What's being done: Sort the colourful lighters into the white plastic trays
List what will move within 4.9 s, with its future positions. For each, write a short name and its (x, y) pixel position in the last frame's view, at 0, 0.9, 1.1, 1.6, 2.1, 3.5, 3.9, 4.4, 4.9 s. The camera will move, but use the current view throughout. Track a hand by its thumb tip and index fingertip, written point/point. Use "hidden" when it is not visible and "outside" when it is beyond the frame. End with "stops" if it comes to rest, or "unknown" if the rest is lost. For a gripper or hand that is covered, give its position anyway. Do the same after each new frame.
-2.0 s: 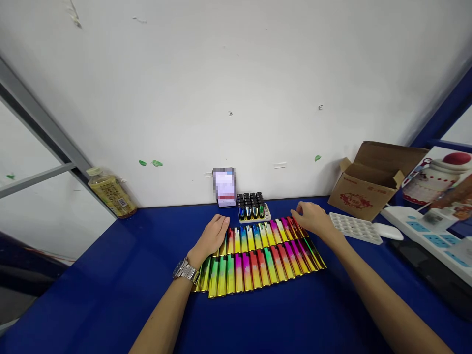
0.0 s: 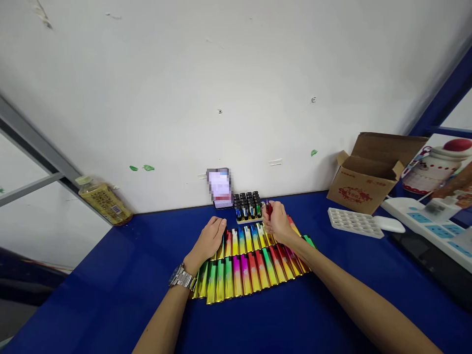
red and gold lighter: (269, 210) (274, 199) (268, 195) (264, 200) stops
red and gold lighter: (294, 226) (294, 226) (294, 226) (294, 226) (294, 226) (272, 209) (273, 209) (274, 208) (273, 200)
right hand: (267, 202)/(269, 213) (275, 188)/(274, 196) (272, 187)/(269, 191) (265, 193)/(260, 197) (285, 208)/(289, 213) (269, 198)/(272, 213) (272, 202)/(275, 212) (272, 200)/(273, 213) (270, 194)/(270, 196)

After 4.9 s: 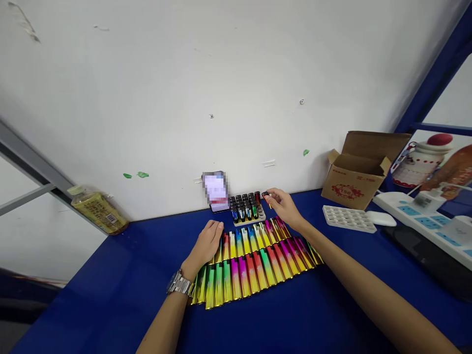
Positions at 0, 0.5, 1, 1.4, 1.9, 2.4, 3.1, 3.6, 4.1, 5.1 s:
magenta and gold lighter: (282, 228) (282, 228) (282, 226) (282, 213) (268, 201) (271, 205) (271, 214) (270, 209) (268, 202) (262, 202)
right hand: (265, 195)/(265, 196) (264, 200)/(260, 200) (281, 223)/(287, 223) (280, 216)/(285, 218) (269, 209)/(268, 206) (267, 213)/(265, 203) (269, 205)/(275, 221) unknown

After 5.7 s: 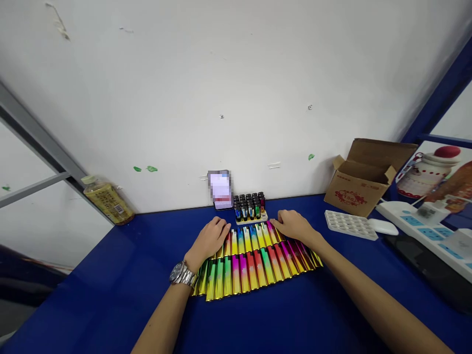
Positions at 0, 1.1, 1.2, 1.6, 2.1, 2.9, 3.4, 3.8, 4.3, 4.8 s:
magenta and gold lighter: (277, 230) (270, 214) (272, 210) (273, 214) (275, 214) (269, 208) (265, 206) stops
magenta and gold lighter: (272, 233) (272, 233) (272, 233) (272, 233) (272, 233) (272, 233) (272, 233) (272, 233) (273, 230) (278, 206)
left hand: (229, 224)/(228, 229) (240, 225)/(238, 227) stops
right hand: (272, 218)/(278, 223) (270, 200)/(264, 207) (274, 199)/(266, 213) (271, 207)/(275, 220) (273, 207)/(276, 219) (268, 203)/(268, 205) (269, 204)/(269, 212) (264, 206)/(268, 214) (270, 220)/(276, 226) (270, 206)/(275, 209)

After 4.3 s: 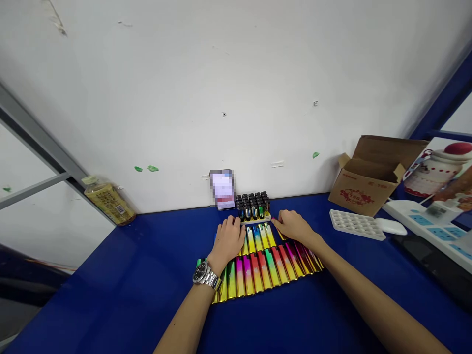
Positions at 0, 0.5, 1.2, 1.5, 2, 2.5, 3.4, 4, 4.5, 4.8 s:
magenta and gold lighter: (278, 230) (283, 206) (280, 215) (281, 215) (279, 215) (272, 209) (286, 204) stops
white tray filled with lighters: (254, 210) (254, 210) (254, 210) (254, 210) (254, 210) (254, 210) (254, 211) (258, 209) (266, 206) (271, 204)
left hand: (244, 225)/(241, 226) (244, 225)/(241, 226) (244, 225)/(241, 226) (244, 225)/(241, 226) (244, 225)/(241, 226) (244, 225)/(241, 226) (240, 220)/(239, 225) (244, 216)/(249, 211) unknown
right hand: (274, 220)/(280, 226) (274, 205)/(280, 209) (277, 205)/(282, 221) (277, 208)/(282, 220) (276, 204)/(276, 220) (275, 206)/(271, 205) (267, 216)/(267, 205) (271, 216)/(269, 196) (295, 209)/(295, 201) (332, 224)/(334, 220)

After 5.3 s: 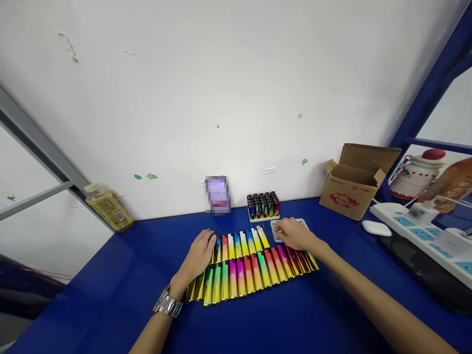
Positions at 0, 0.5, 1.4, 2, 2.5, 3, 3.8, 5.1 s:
white plastic tray with open slots: (290, 230) (273, 236) stops
silver and gold lighter: (263, 237) hidden hidden (250, 236) (258, 222) (273, 224) (274, 225) (258, 222)
left hand: (214, 235)/(216, 233) (212, 239)/(214, 233) (220, 202)/(222, 207) (208, 227)/(211, 230) (211, 227)/(214, 231) (217, 231)/(219, 235) stops
right hand: (277, 233)/(277, 237) (262, 237)/(261, 246) (260, 234)/(259, 240) (247, 237)/(249, 240) (252, 227)/(254, 221) (270, 211)/(271, 231) (271, 216)/(276, 235) (258, 220)/(261, 230)

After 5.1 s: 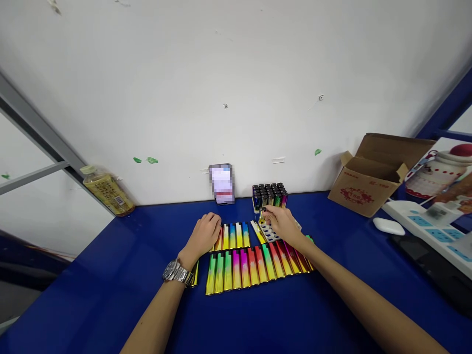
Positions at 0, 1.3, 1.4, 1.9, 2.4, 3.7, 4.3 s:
silver and gold lighter: (258, 232) (251, 230) (252, 230) (261, 223) (279, 219) (283, 214) (272, 216)
right hand: (264, 212)/(266, 222) (254, 234)/(258, 237) (255, 235)/(258, 238) (259, 226)/(265, 224) (276, 202)/(277, 224) (276, 201)/(272, 217) (269, 214)/(263, 213)

